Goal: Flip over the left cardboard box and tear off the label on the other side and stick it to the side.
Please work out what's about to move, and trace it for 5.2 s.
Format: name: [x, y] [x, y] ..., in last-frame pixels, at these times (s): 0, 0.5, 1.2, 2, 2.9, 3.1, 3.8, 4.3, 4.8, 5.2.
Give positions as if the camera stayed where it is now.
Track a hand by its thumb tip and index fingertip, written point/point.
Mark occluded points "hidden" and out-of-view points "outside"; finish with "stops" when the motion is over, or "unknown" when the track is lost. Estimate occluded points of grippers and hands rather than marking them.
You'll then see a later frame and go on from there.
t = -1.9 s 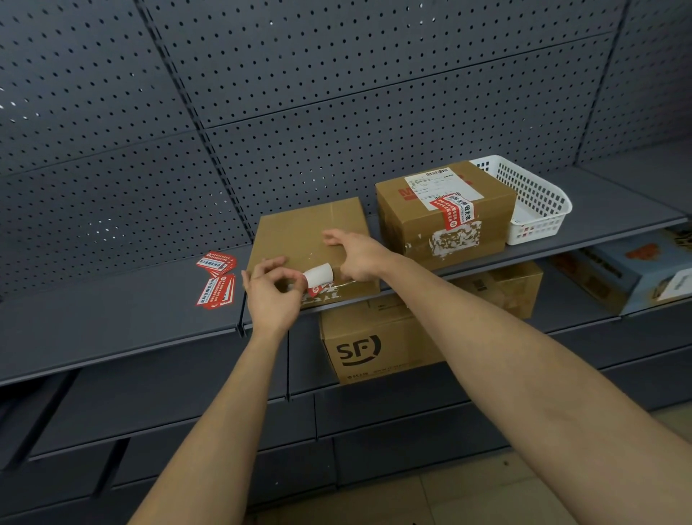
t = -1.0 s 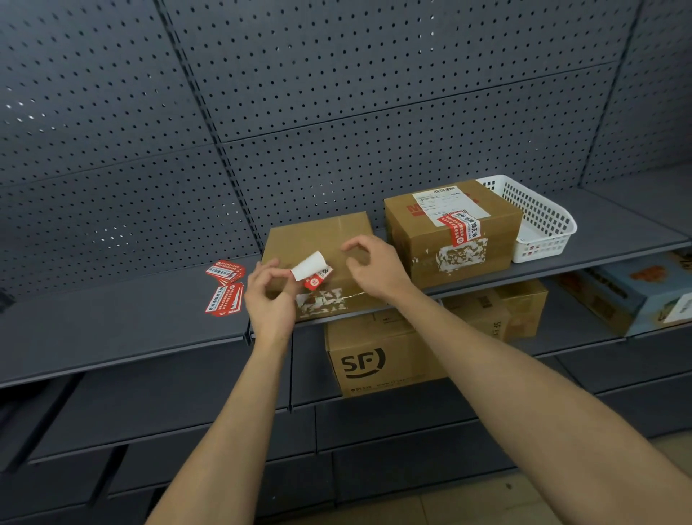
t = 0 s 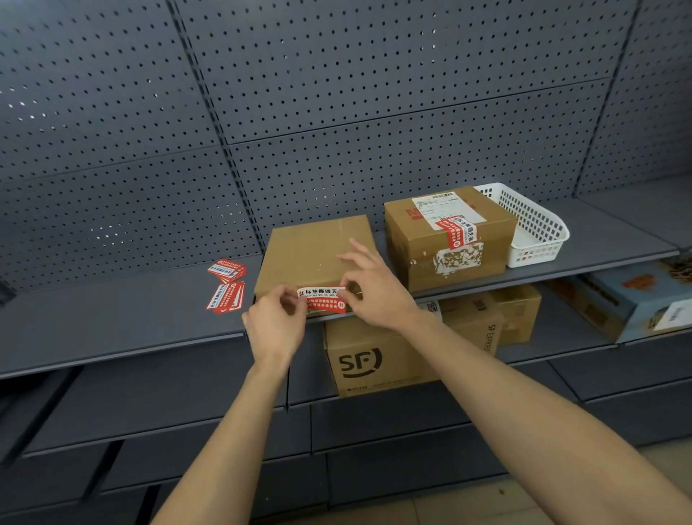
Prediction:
left hand: [302, 295]/[302, 299] [305, 303]/[300, 303] [303, 304]/[299, 306] [306, 303]/[292, 306] [306, 293]/[274, 286] [312, 295]/[276, 277] [322, 306]/[277, 284] [316, 306]/[274, 282] [309, 312]/[273, 279] [302, 298]/[275, 279]
right hand: [337, 293]/[344, 296] [340, 298]/[346, 300] [337, 296]/[343, 294] [335, 294]/[351, 295] [337, 293]/[355, 298] [337, 297]/[356, 304] [330, 306]/[353, 301] [348, 306]/[362, 308] [343, 300]/[362, 311] [343, 298]/[362, 310]

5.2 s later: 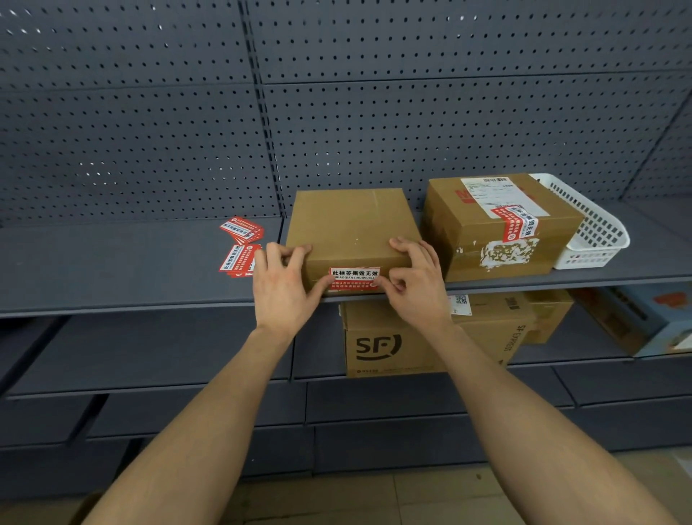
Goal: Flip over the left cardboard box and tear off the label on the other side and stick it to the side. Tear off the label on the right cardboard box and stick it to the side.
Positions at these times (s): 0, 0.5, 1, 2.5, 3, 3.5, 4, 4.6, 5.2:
flat brown cardboard box: [354, 236] [354, 236] [354, 236] [354, 236] [354, 236] [354, 239] [350, 170] [348, 227] [350, 242]
left hand: [332, 273]/[303, 248] [332, 268]/[304, 249] [332, 267]/[306, 249] [323, 270]/[301, 252] [305, 238]/[297, 244] [295, 239]/[291, 242] [242, 167]/[272, 181] [290, 215]/[300, 226] [285, 215]/[273, 219]
right hand: [376, 279]/[398, 296] [374, 270]/[398, 291] [375, 270]/[399, 286] [377, 274]/[398, 291] [395, 234]/[404, 257] [408, 230]/[417, 245] [442, 157]/[420, 175] [403, 196]/[398, 212] [399, 198]/[406, 193]

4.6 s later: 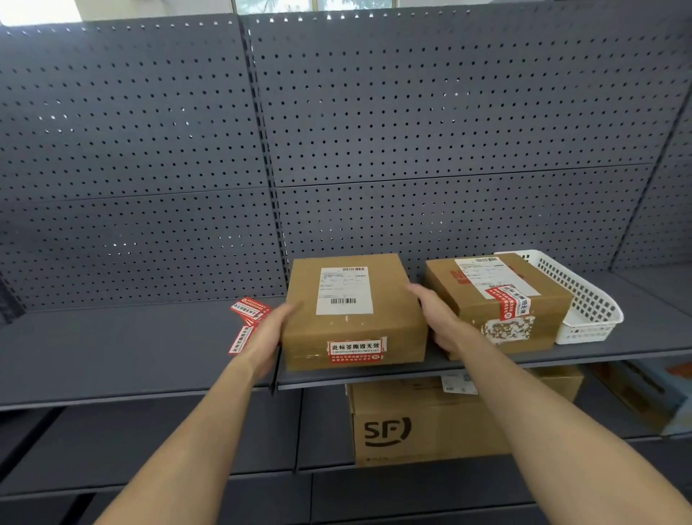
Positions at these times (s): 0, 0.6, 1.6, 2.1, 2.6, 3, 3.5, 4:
flat brown cardboard box: [353, 308] [354, 324] [346, 318] stops
left hand: [298, 299]/[307, 308] [293, 300]/[282, 302] [464, 293]/[461, 287] stops
right hand: [402, 279]/[399, 291] [398, 282]/[405, 275] [477, 286]/[461, 267] [480, 287]/[462, 272] [469, 288]/[462, 287] [461, 291]/[461, 291] [462, 289]/[461, 290] [472, 281]/[466, 278]

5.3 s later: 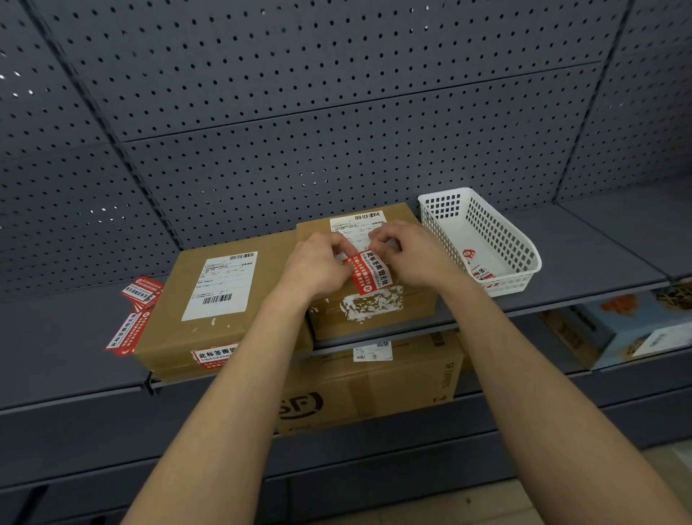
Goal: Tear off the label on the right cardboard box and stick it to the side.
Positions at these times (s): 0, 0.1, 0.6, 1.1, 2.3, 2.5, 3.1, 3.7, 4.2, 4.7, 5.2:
red and white sticker label: [369, 271] [369, 271] [369, 270] [370, 270] [368, 272] [366, 274] [376, 294] [376, 304] stops
left hand: [356, 258]/[355, 250] [357, 258]/[355, 248] [359, 258]/[357, 254] [354, 249]/[354, 254] [367, 267]/[357, 259] [357, 273]/[354, 259] [353, 299]/[359, 292] [348, 306]/[357, 303] stops
right hand: [371, 243]/[371, 245] [371, 242]/[371, 245] [371, 239]/[368, 239] [376, 262]/[378, 255] [379, 272]/[381, 263] [382, 272]/[380, 264] [412, 293]/[384, 272] [414, 290]/[388, 262] stops

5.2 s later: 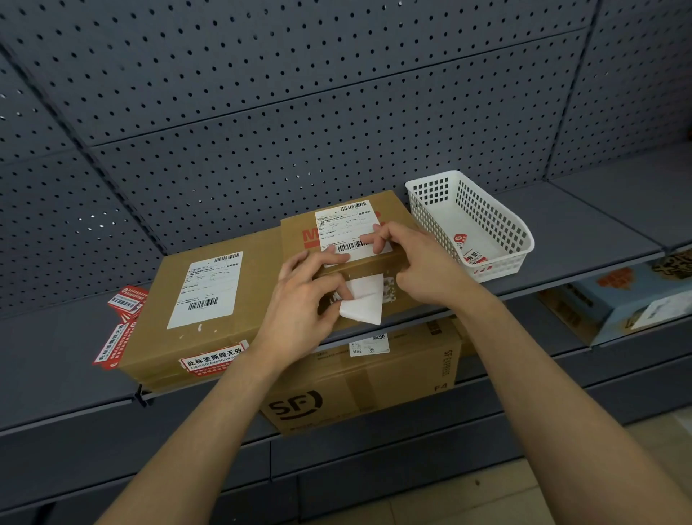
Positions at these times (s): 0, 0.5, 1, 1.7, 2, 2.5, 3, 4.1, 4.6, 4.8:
left hand: [338, 303]/[346, 300] [337, 305]/[346, 301] [337, 305]/[345, 301] [341, 312]/[352, 310] [342, 308]/[349, 306] [347, 296]/[348, 304] [354, 314]/[356, 308] [324, 299]/[323, 306] [338, 308]/[334, 313] [334, 302]/[329, 306]
right hand: [406, 277]/[377, 253] [405, 280]/[376, 253] [404, 285]/[375, 257] [402, 285]/[376, 254] [398, 289]/[377, 259] [384, 253]/[366, 264] [371, 279]/[382, 281] [374, 286]/[375, 283] [382, 299]/[391, 299] [383, 290]/[391, 292]

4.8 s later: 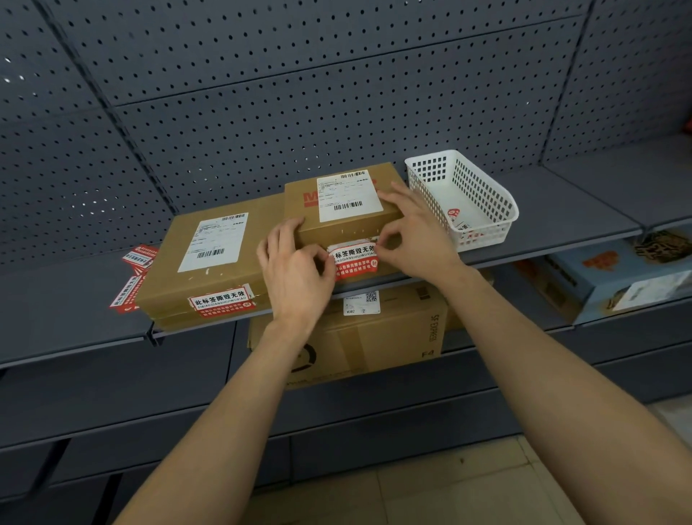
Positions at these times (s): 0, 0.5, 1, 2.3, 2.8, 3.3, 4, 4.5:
left hand: [331, 258]/[326, 261] [330, 253]/[328, 257] [331, 251]/[326, 254] [340, 266]/[300, 221] [336, 265]/[302, 217] [355, 257]/[303, 217] [337, 261]/[300, 215] [321, 239]/[306, 201]
right hand: [375, 248]/[382, 251] [382, 244]/[387, 247] [382, 245]/[385, 248] [367, 264]/[393, 259] [381, 259]/[404, 255] [355, 257]/[384, 254] [375, 259]/[401, 261] [376, 236]/[395, 247]

